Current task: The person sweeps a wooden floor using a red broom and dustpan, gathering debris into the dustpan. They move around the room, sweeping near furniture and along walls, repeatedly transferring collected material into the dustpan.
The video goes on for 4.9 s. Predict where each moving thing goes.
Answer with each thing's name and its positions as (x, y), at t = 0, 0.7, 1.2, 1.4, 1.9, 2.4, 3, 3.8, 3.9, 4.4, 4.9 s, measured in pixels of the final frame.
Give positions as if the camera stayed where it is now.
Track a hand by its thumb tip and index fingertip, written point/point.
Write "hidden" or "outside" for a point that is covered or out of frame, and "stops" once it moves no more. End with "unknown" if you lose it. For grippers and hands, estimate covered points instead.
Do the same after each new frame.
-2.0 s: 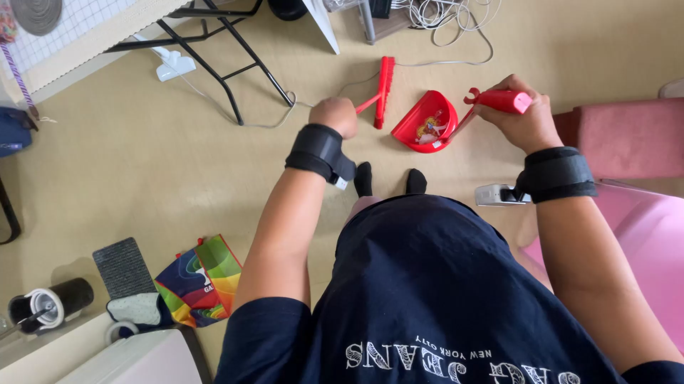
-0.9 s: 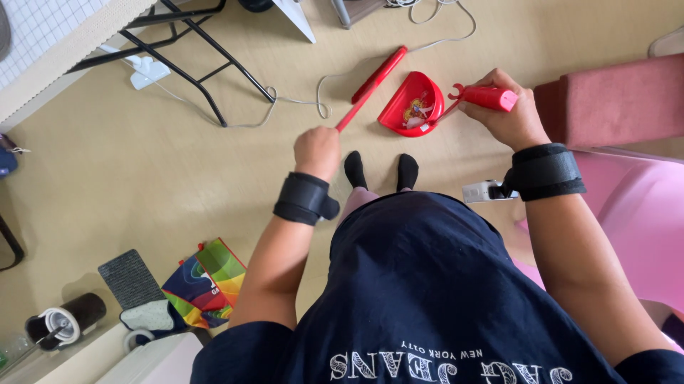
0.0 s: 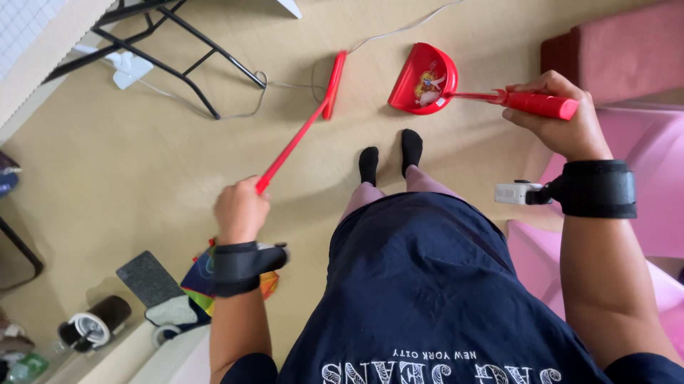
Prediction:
red broom: (315, 116) (412, 87) (454, 83) (485, 95) (527, 189) (443, 154) (406, 126) outside outside outside (505, 43)
red long-handled dustpan: (430, 83) (457, 119) (497, 190) (514, 205) (554, 211) (525, 179) (480, 135) (599, 33) (631, 15) outside (585, 39)
left hand: (261, 194)/(256, 176) (323, 136)/(323, 125) (393, 118)/(393, 116) (417, 147)/(413, 145) (429, 193)/(433, 189) (349, 190)/(357, 183) (320, 167)/(324, 155) outside outside outside (417, 112)/(426, 100)
right hand: (506, 114)/(528, 103) (533, 194)/(559, 192) (589, 265)/(612, 272) (603, 287)/(623, 293) (649, 285)/(668, 290) (624, 222)/(648, 224) (589, 168)/(614, 168) (642, 107)/(672, 83) (662, 99)/outside (665, 87)/outside (635, 86)/(665, 63)

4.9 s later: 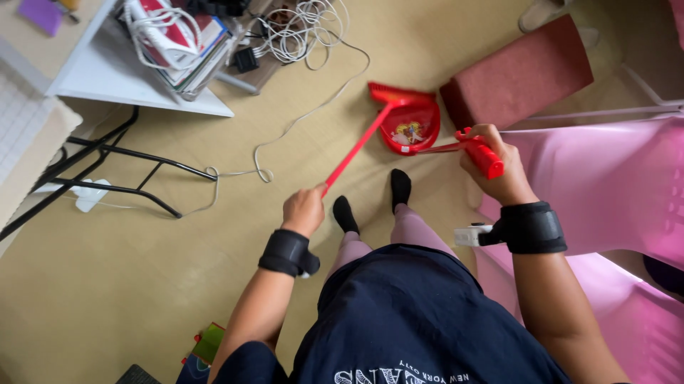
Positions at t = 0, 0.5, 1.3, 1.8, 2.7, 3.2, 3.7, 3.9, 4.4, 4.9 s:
red broom: (372, 129) (324, 169) (271, 226) (272, 231) (141, 289) (111, 316) (115, 295) (110, 299) (49, 336) outside
red long-handled dustpan: (411, 128) (385, 161) (346, 179) (335, 183) (238, 235) (158, 273) (136, 268) (117, 280) (74, 323) outside
left hand: (319, 198)/(325, 186) (272, 248)/(267, 232) (239, 295)/(233, 282) (245, 299)/(237, 288) (117, 357)/(113, 343) (82, 357)/(87, 350) (75, 338)/(84, 326) (69, 346)/(73, 336) outside outside
right hand: (460, 155)/(472, 136) (464, 170)/(480, 155) (420, 171)/(431, 156) (395, 159)/(404, 140) (269, 220)/(269, 208) (194, 246)/(193, 227) (170, 273)/(171, 261) (149, 295)/(149, 283) (105, 335)/(103, 323) outside/(11, 381)

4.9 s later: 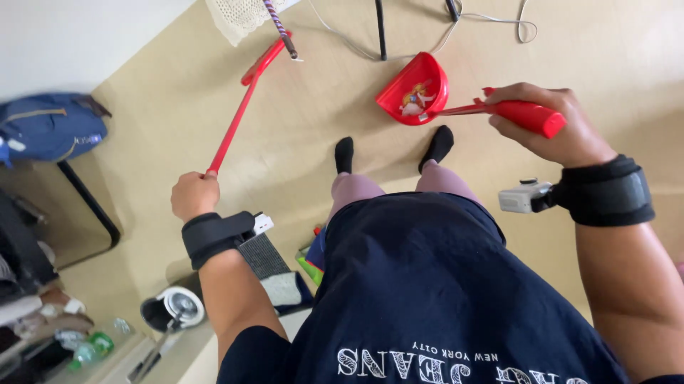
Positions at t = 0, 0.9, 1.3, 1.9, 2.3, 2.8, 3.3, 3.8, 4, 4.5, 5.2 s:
red broom: (244, 103) (236, 107) (264, 127) (268, 129) (241, 114) (256, 129) (143, 107) (140, 85) (154, 54) (175, 55) (94, 27)
red long-handled dustpan: (419, 94) (302, 122) (313, 120) (311, 117) (312, 119) (305, 125) (269, 122) (265, 106) (262, 101) (259, 101) (141, 78)
left hand: (213, 171)/(207, 179) (222, 170)/(222, 168) (179, 180)/(182, 173) (218, 188)/(219, 188) (182, 178)/(185, 169) (176, 175)/(172, 158) (141, 164)/(134, 164) (167, 112)/(165, 117) (184, 86)/(181, 88) (185, 114)/(186, 113) (71, 103)/(70, 101)
right hand: (490, 125)/(490, 101) (353, 152)/(355, 132) (362, 150)/(363, 131) (363, 150)/(366, 130) (365, 153)/(368, 135) (360, 161)/(362, 143) (320, 154)/(318, 137) (319, 155)/(315, 138) (319, 157)/(315, 140) (314, 145)/(311, 128) (187, 117)/(183, 99)

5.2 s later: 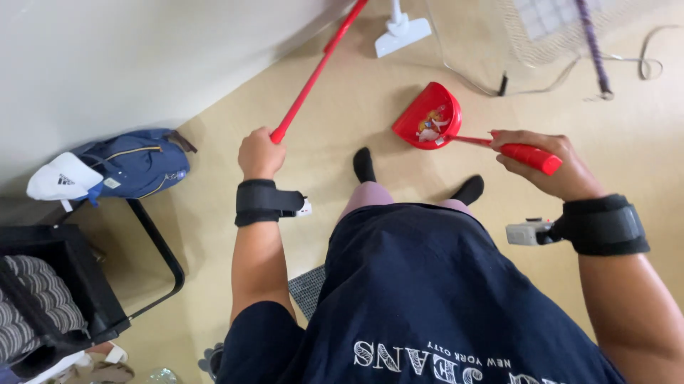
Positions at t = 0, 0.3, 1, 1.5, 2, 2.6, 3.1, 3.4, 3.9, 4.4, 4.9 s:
red broom: (321, 66) (307, 34) outside outside outside (238, 27) (287, 67) (258, 77) (263, 88) (288, 108) (254, 104)
red long-handled dustpan: (431, 119) (370, 93) (341, 38) (309, 22) (293, 19) (298, 42) (323, 81) (329, 88) (321, 91) (333, 100) (333, 99)
left hand: (277, 144)/(273, 141) (268, 79)/(266, 75) (279, 12)/(283, 5) outside (187, 35)/(196, 27) (178, 70)/(187, 67) (228, 118)/(235, 107) (210, 144)/(209, 132) (250, 140)/(250, 141) (224, 155)/(222, 145) (242, 157)/(242, 154)
right hand: (501, 161)/(498, 142) (451, 142)/(452, 121) (391, 89)/(394, 66) (350, 80)/(356, 62) (340, 64)/(349, 45) (354, 80)/(362, 63) (365, 110)/(365, 90) (360, 98)/(360, 77) (357, 97)/(355, 76) (362, 102)/(361, 82) (363, 103)/(361, 82)

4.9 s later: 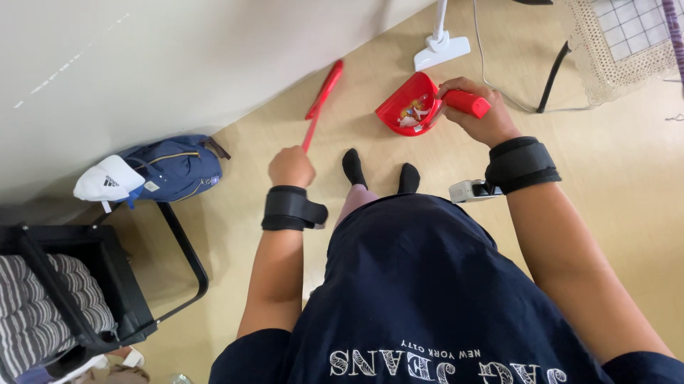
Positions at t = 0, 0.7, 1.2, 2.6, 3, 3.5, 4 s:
red broom: (317, 111) (322, 117) (267, 163) (344, 109) (347, 89) (372, 115) (384, 126)
red long-handled dustpan: (411, 108) (433, 124) (442, 126) (443, 118) (441, 115) (434, 117) (432, 128)
left hand: (302, 163)/(301, 161) (248, 176)/(240, 165) (250, 188)/(241, 191) (296, 139)/(285, 137) (315, 131)/(312, 129) (344, 160)/(343, 164) (329, 161)/(330, 162)
right hand: (444, 112)/(443, 92) (487, 122)/(486, 101) (488, 139)/(482, 123) (500, 136)/(501, 120) (502, 137)/(502, 120) (493, 136)/(494, 119) (485, 157)/(492, 144)

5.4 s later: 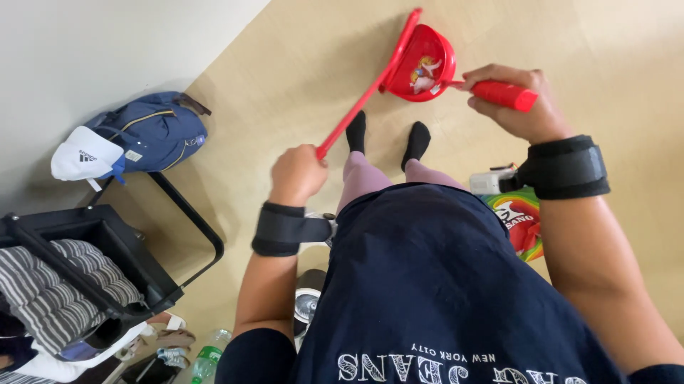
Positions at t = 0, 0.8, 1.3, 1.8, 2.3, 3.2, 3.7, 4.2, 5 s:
red broom: (370, 92) (285, 167) (389, 100) (406, 70) (369, 56) (391, 73) (449, 94) (449, 65) (370, 61)
red long-handled dustpan: (423, 67) (485, 71) (490, 73) (494, 80) (479, 93) (493, 116) (490, 116) (493, 107) (495, 120)
left hand: (324, 163)/(316, 163) (279, 218)/(275, 221) (350, 163)/(344, 163) (330, 133)/(327, 129) (367, 119)/(364, 123) (351, 135)/(351, 133) (358, 126)/(355, 126) (422, 113)/(419, 116) (335, 115)/(334, 119)
right hand: (470, 102)/(470, 86) (554, 99)/(552, 82) (555, 101)/(557, 91) (584, 113)/(589, 103) (570, 127)/(580, 111) (573, 161)/(581, 147) (583, 150)/(591, 134) (583, 146)/(596, 132) (594, 155)/(606, 140)

